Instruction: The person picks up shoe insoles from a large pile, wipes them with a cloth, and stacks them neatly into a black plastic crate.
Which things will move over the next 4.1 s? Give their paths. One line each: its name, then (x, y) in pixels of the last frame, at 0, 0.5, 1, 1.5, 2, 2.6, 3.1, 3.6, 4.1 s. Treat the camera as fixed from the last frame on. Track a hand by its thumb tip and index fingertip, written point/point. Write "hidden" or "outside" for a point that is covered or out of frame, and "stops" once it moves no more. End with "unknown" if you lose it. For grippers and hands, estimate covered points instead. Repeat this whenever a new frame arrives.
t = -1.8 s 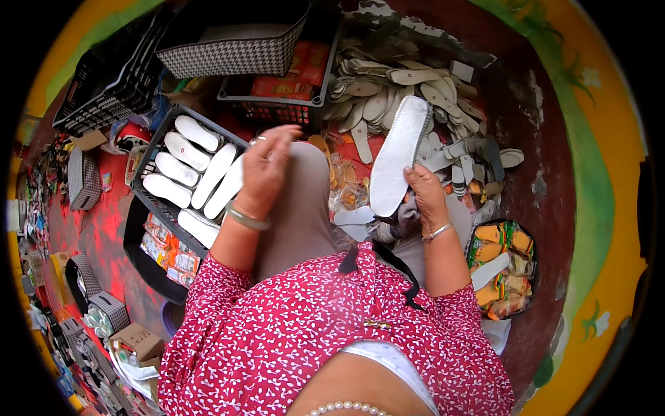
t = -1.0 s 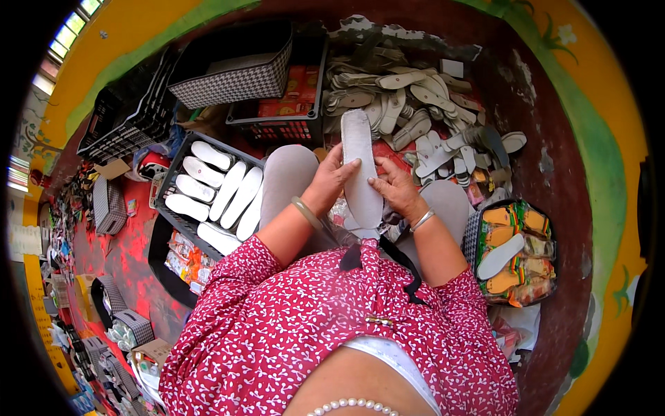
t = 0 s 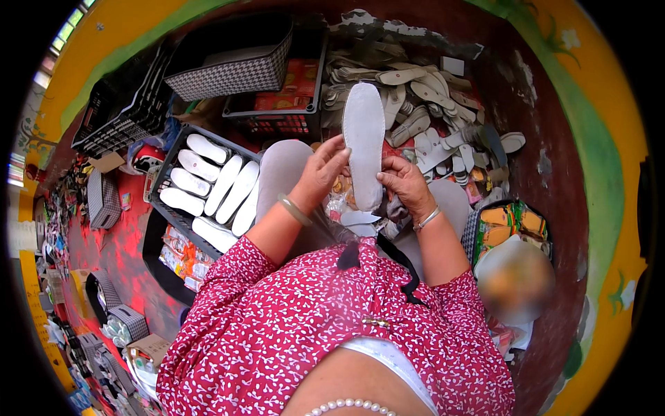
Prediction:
stack of white insoles: (364, 146) (317, 130) (137, 214) (192, 200) (200, 192) (153, 203) (171, 200) (223, 204) (237, 202)
gray wiping cloth: (395, 212) (371, 211) (385, 213) (387, 212) (389, 213) (386, 212) (387, 213) (383, 216) (381, 218)
left hand: (347, 155)/(345, 133) (309, 156)/(306, 134) (143, 220)/(138, 216) (189, 212)/(186, 204) (196, 203)/(195, 195) (159, 212)/(154, 207) (177, 210)/(175, 204) (218, 212)/(221, 212) (240, 207)/(242, 204)

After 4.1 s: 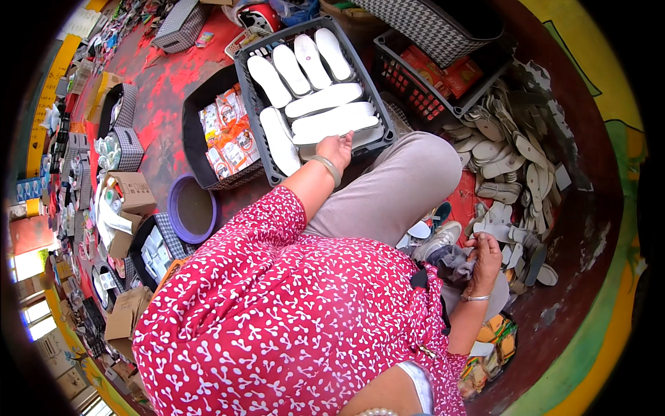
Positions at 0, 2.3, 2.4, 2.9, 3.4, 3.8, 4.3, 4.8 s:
stack of white insoles: (336, 130) (356, 137) (356, 134) hidden hidden hidden hidden hidden
stack of white insoles: (481, 348) (481, 348) (481, 348) (481, 348) (473, 345) (483, 343) (483, 368) (561, 337)
gray wiping cloth: (455, 264) (455, 263) (456, 263) (491, 337) (441, 358) (449, 344) (445, 373) (508, 341)
left hand: (336, 137)/(338, 135) (348, 149)/(337, 145) (347, 147)/(336, 144) (330, 132)/(330, 132) (328, 128)/(329, 132) (325, 129)/(328, 131) (327, 126)/(327, 126) (439, 124)/(447, 125)
right hand: (482, 234)/(475, 234) (480, 230)/(473, 229) (492, 234)/(484, 233) (519, 360)/(519, 353) (470, 342)/(470, 355) (470, 333)/(470, 346) (479, 375)/(478, 367) (531, 372)/(544, 325)

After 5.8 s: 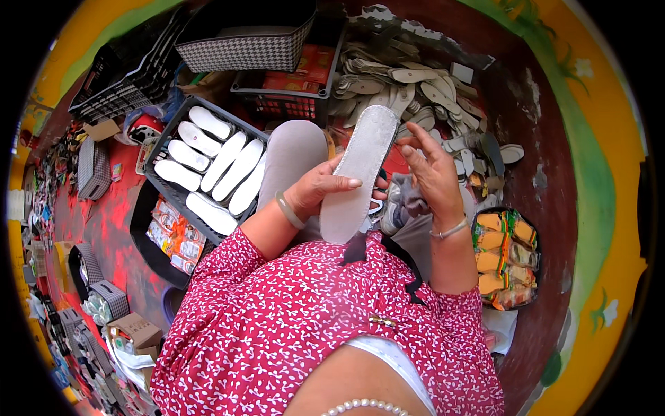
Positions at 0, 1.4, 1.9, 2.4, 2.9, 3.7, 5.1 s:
stack of white insoles: (359, 174) (343, 181) (339, 169) (319, 142) (334, 154) (362, 182) (308, 138)
gray wiping cloth: (414, 198) (382, 119) (356, 154) (321, 198) (401, 187) (406, 196) (372, 224)
left hand: (358, 181)/(375, 155) (355, 146)/(369, 157) (337, 138)/(361, 143) (318, 115)/(324, 130) (328, 125)/(348, 137) (365, 168)/(379, 163) (287, 123)/(300, 77)
right hand: (404, 148)/(407, 129) (387, 112)/(387, 101) (357, 162)/(353, 152) (318, 240)/(309, 235) (409, 151)/(397, 144) (415, 149)/(391, 131) (369, 184)/(355, 182)

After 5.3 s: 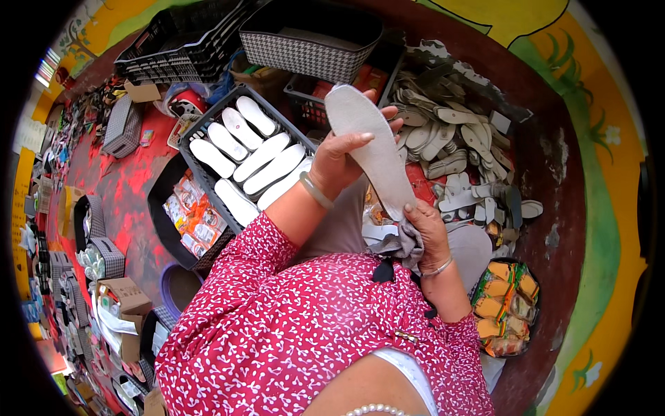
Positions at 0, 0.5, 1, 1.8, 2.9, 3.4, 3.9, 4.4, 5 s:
stack of white insoles: (372, 151) (354, 154) (380, 180) (382, 172) (384, 172) (391, 192) (390, 183) (389, 183) (388, 175)
gray wiping cloth: (401, 244) (429, 216) (455, 193) (397, 186) (410, 205) (412, 215) (412, 215) (409, 213) (412, 218)
left hand: (368, 131)/(379, 101) (346, 126)/(362, 126) (389, 162)/(400, 146) (390, 143)/(397, 136) (380, 139)/(393, 136) (394, 159)/(407, 159) (391, 155)/(399, 151) (390, 157)/(395, 151) (386, 157)/(390, 149)
right hand: (408, 206)/(396, 200) (460, 198)/(452, 185) (479, 173)/(482, 158) (399, 183)/(403, 157) (404, 180)/(404, 179) (411, 179)/(408, 190) (415, 189)/(411, 188) (413, 188)/(416, 188) (412, 189)/(407, 190)

